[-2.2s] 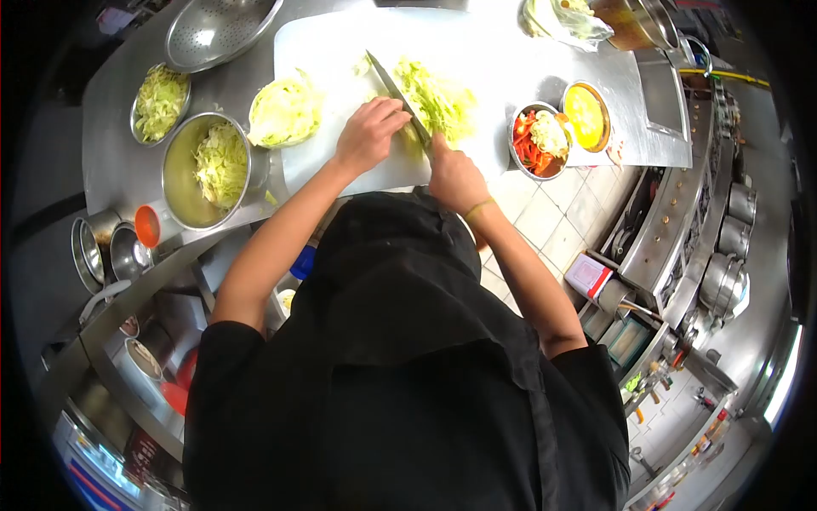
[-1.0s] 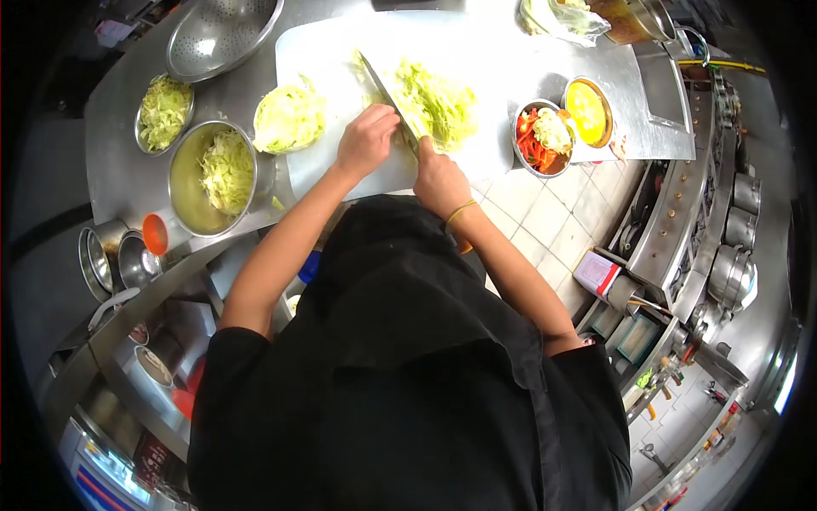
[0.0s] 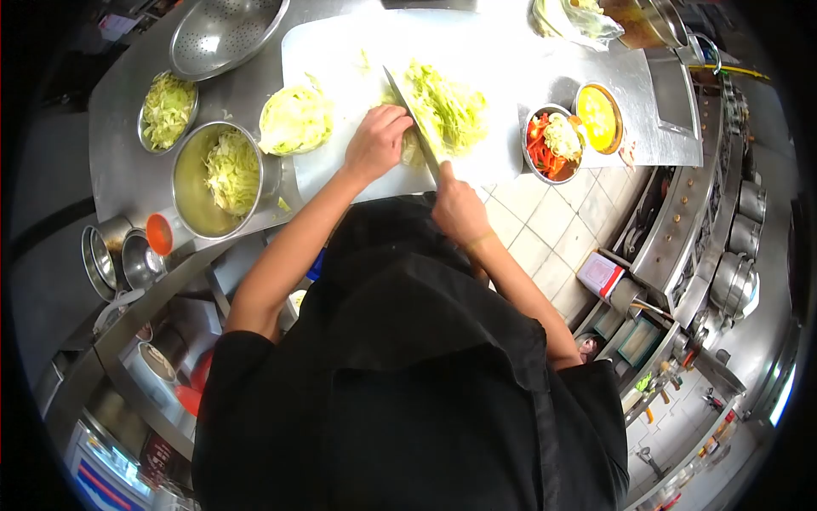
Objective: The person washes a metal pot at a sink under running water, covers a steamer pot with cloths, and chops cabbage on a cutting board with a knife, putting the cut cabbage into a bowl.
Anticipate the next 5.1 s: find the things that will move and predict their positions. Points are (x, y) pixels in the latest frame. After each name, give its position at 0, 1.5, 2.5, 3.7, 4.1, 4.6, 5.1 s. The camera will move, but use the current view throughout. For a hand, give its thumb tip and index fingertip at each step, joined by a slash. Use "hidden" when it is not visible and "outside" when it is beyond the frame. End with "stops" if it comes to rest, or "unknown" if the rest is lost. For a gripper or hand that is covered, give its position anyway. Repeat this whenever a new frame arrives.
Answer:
chef's knife with orange handle: (419, 130) (419, 136) (460, 125) (509, 143) (482, 122) (488, 99) (477, 78)
left hand: (399, 129)/(408, 122) (391, 127)/(397, 121) (420, 112)/(424, 100) (435, 116)/(447, 87) (455, 76)/(451, 50) (445, 89)/(449, 65) (448, 104)/(450, 80)
right hand: (443, 195)/(447, 179) (460, 192)/(459, 173) (500, 177)/(497, 162) (544, 208)/(548, 185) (495, 183)/(500, 147) (493, 164)/(510, 136) (440, 112)/(470, 87)

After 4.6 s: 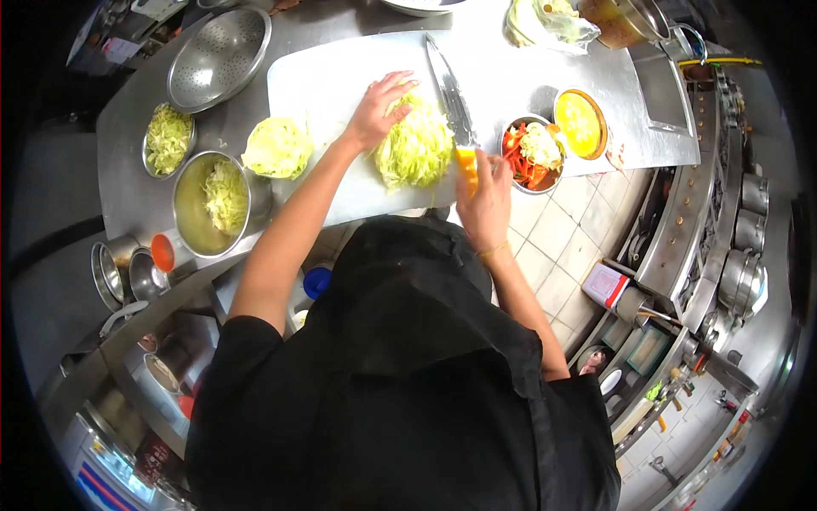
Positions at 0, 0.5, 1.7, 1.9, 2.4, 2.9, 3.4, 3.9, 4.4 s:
chef's knife with orange handle: (456, 115) (445, 95) (445, 95) (445, 95) (445, 95) (445, 95) (445, 95) (461, 92) (442, 174)
cabbage half: (277, 147) (277, 147) (277, 147) (277, 147) (277, 147) (275, 146) (292, 159) (307, 119) (301, 180)
pile of shredded cabbage: (414, 143) (418, 125) (223, 199) stops
left hand: (413, 110)/(417, 85) (416, 124)/(418, 100) (189, 197)/(190, 185) (199, 198)/(200, 184) (191, 196)/(187, 178) (285, 154)/(297, 120) (301, 142)/(301, 123) (300, 117)/(298, 92) (289, 188)/(271, 169)
right hand: (463, 179)/(478, 149) (410, 132)/(438, 105) (192, 164)/(191, 165) (346, 89)/(345, 80) (378, 154)/(373, 130) (389, 115)/(383, 111) (217, 153)/(191, 139) (478, 157)/(482, 118) (499, 216)/(479, 188)

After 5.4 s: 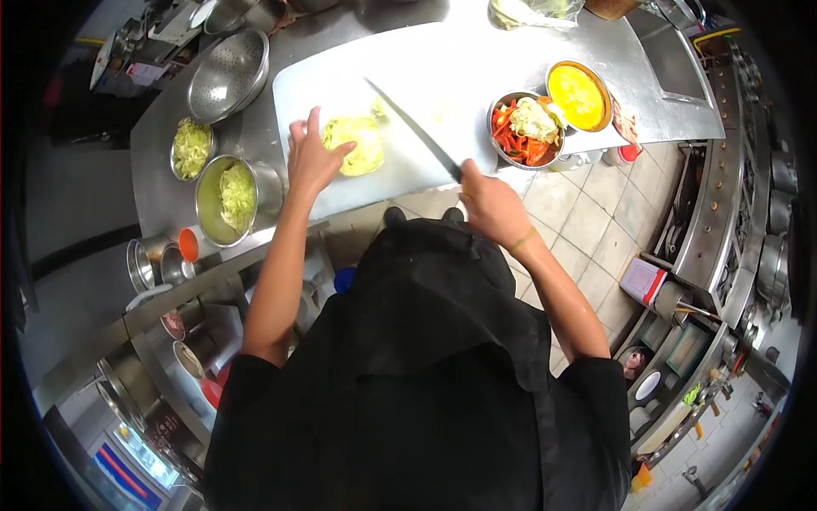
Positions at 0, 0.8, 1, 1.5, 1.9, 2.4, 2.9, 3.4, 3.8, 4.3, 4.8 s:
chef's knife with orange handle: (429, 143) (492, 210) (493, 207) (464, 181) (457, 150) (434, 156) (398, 126) (413, 146) (402, 140) (381, 123) (399, 145)
cabbage half: (354, 144) (382, 135) (382, 135) (379, 144) (387, 146) (362, 134) (344, 139) (345, 138) (343, 139) (336, 144) (334, 144)
left hand: (350, 142)/(324, 107) (508, 102)/(495, 89) (507, 90)/(499, 71) (357, 146)/(337, 120) (372, 179)/(379, 157) (382, 130)/(384, 122) (373, 135)/(372, 122) (369, 143)/(374, 125) (369, 141)/(374, 127) (363, 144)/(366, 128) (360, 143)/(363, 127)
right hand: (467, 198)/(470, 176) (517, 270)/(527, 253) (515, 261)/(526, 244) (489, 202)/(492, 204) (492, 194)/(493, 182) (470, 196)/(464, 178) (441, 166)/(435, 151) (452, 188)/(445, 170) (438, 180)/(431, 160) (416, 164)/(418, 152) (439, 190)/(433, 173)

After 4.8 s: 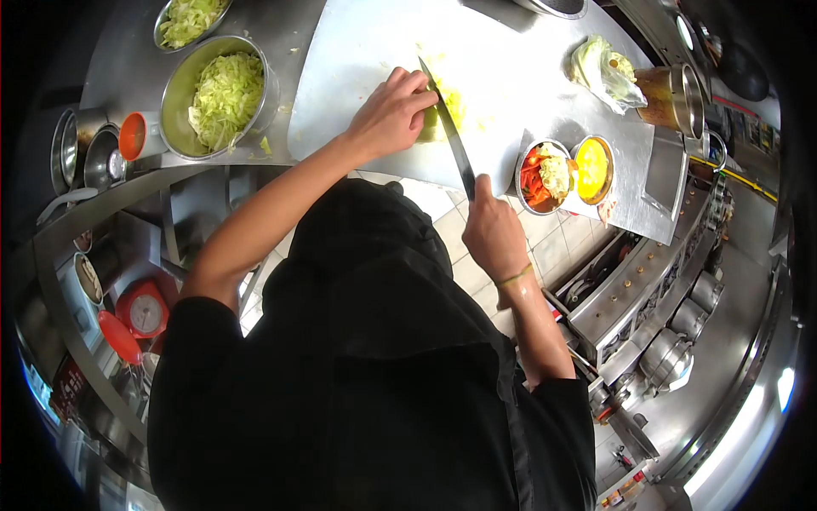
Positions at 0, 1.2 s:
right hand: (478, 209)/(479, 190) (456, 192)/(461, 177)

